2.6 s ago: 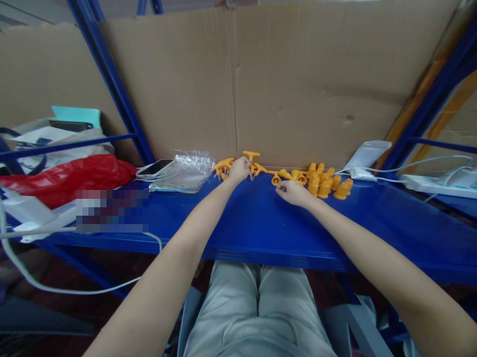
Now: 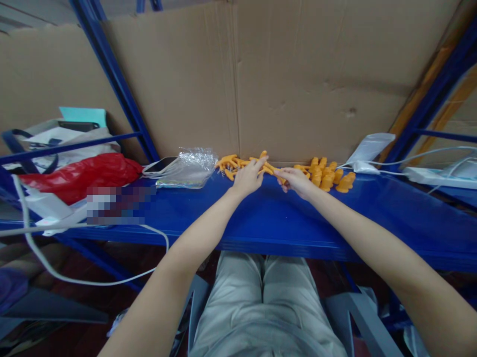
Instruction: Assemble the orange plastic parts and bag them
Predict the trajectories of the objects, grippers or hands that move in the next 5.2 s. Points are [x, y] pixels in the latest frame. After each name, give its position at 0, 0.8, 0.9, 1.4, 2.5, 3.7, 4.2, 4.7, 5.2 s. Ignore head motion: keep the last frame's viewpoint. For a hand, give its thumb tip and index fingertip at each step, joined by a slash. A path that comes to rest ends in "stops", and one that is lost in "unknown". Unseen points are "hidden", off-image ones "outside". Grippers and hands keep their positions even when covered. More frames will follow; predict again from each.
orange T-handle corkscrew: [266, 164] [266, 176] [266, 176] [266, 178] [265, 179] [265, 177] [262, 175] [263, 172] [240, 163]
orange plastic sleeve: [282, 178] [285, 175] [283, 176] [283, 178] [306, 159] [312, 168] hidden hidden hidden
left hand: [262, 172]/[267, 159] [265, 179]/[268, 172] [265, 179]/[268, 172] [265, 181]/[270, 174] [266, 175]/[268, 173] [264, 173]/[266, 172] [262, 171]/[256, 164] [261, 166]/[262, 163] [237, 164]/[236, 157]
right hand: [268, 169]/[278, 178] [280, 177]/[279, 173] [277, 178]/[276, 174] [279, 180]/[278, 178] [301, 160]/[300, 157] [313, 175]/[308, 165] [301, 173]/[298, 167] [268, 180]/[274, 188] [253, 157]/[253, 164]

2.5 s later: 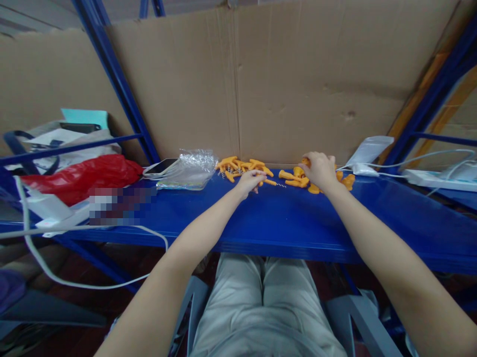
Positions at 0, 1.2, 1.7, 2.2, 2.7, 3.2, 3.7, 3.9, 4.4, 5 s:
orange T-handle corkscrew: [256, 164] [256, 164] [256, 164] [256, 164] [253, 157] [245, 162] stops
orange T-handle corkscrew: [265, 180] [265, 179] [263, 177] [263, 174] [241, 165] hidden hidden hidden hidden hidden
orange corkscrew with sleeve: hidden hidden hidden hidden hidden [290, 182] [290, 182] [291, 182] [278, 184] [276, 185]
orange plastic sleeve: [306, 162] [312, 170] hidden hidden hidden hidden hidden hidden hidden hidden
left hand: [266, 177]/[268, 175] [265, 175]/[266, 174] [262, 173]/[256, 166] [261, 168]/[262, 165] [238, 165]/[236, 159] [236, 166]/[233, 158] [238, 167]/[237, 159] [240, 168]/[239, 159] stops
right hand: [301, 162]/[300, 160] [313, 177]/[308, 167] [301, 175]/[298, 169] [268, 181]/[275, 190] [254, 159]/[253, 166] [246, 167]/[247, 161] [284, 163]/[287, 159] [286, 169]/[292, 168] [268, 166]/[271, 170] [279, 167]/[283, 167]

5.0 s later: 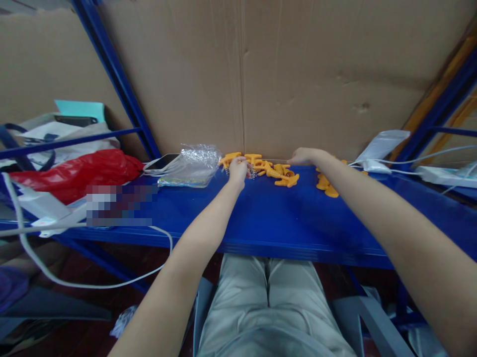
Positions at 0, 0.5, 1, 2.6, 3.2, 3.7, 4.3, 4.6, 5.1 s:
left hand: [247, 165]/[247, 156] [246, 165]/[248, 157] [248, 165]/[248, 157] [249, 166]/[249, 157] [248, 166]/[249, 157] [248, 167]/[249, 158] [248, 166]/[250, 158] [250, 167]/[253, 160] [279, 180]/[281, 167]
right hand: [285, 164]/[290, 163] [315, 182]/[313, 178] [317, 181]/[315, 179] [315, 178]/[309, 170] [315, 171]/[308, 164] [317, 166]/[315, 164] [304, 173]/[302, 173] [290, 181]/[285, 175] [287, 178]/[278, 176]

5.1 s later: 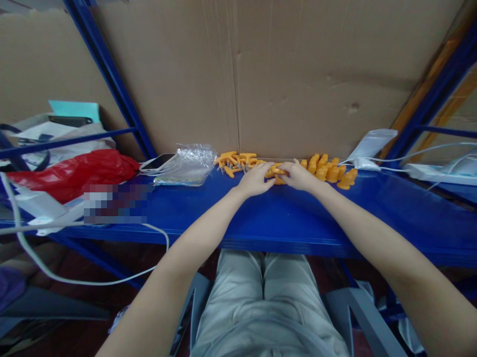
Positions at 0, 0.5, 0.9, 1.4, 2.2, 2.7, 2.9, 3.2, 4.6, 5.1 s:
orange T-handle corkscrew: [274, 171] [266, 153] [264, 158] [265, 166] [265, 168] [266, 170] [266, 170] [265, 168] [266, 171] [265, 172]
orange plastic sleeve: hidden [274, 168] [282, 169] [282, 167] [283, 168] [281, 171] [281, 171] [282, 169] [284, 173] hidden
left hand: [272, 178]/[274, 165] [266, 156]/[266, 160] [263, 156]/[263, 147] [261, 170]/[268, 161] [262, 172]/[270, 164] [263, 172]/[270, 164] [264, 172]/[271, 164] [266, 171]/[271, 161] [271, 173]/[271, 164] [270, 170]/[270, 163]
right hand: [280, 176]/[272, 175] [276, 163]/[276, 151] [272, 171]/[273, 168] [280, 169]/[276, 164] [280, 172]/[276, 166] [278, 173]/[271, 171] [278, 174]/[272, 169] [279, 171]/[273, 168] [280, 177]/[277, 175] [285, 170]/[279, 167]

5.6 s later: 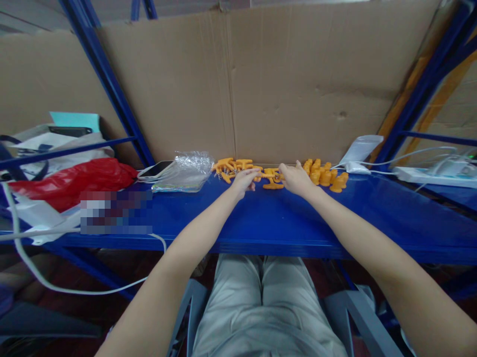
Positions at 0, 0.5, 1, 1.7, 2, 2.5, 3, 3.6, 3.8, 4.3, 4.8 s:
orange T-handle corkscrew: [258, 177] [254, 176] [255, 175] [256, 175] [259, 178] [263, 180] [258, 173] [259, 174] [261, 175] [270, 169] hidden
left hand: [261, 174]/[262, 168] [256, 172]/[256, 167] [257, 172]/[257, 167] [258, 173]/[258, 168] [261, 176]/[262, 172] [262, 177]/[258, 169] [255, 169]/[251, 166] [256, 173]/[249, 162] [260, 182]/[258, 164] [265, 191]/[261, 181] [264, 190]/[260, 183]
right hand: [283, 177]/[278, 172] [283, 173]/[284, 174] [294, 183]/[292, 180] [290, 181]/[289, 180] [288, 179]/[287, 178] [282, 172]/[280, 174] [266, 183]/[264, 179] [270, 180]/[263, 179] [271, 178]/[264, 177] [276, 169]/[270, 167] [263, 151]/[259, 153]

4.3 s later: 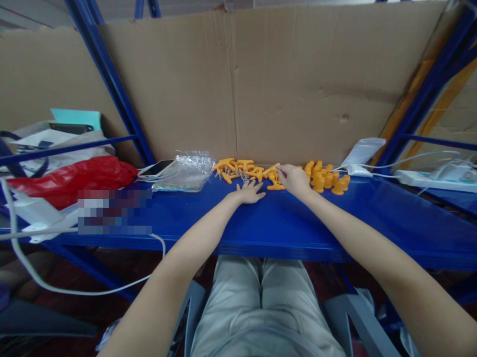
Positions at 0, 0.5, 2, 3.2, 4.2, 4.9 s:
orange T-handle corkscrew: hidden hidden [270, 175] [257, 162] [262, 169] [262, 173]
right hand: [278, 170]/[272, 168] [265, 152]/[261, 154] [270, 179]/[273, 173] [273, 163]/[265, 157] [277, 173]/[273, 169] [280, 173]/[273, 170]

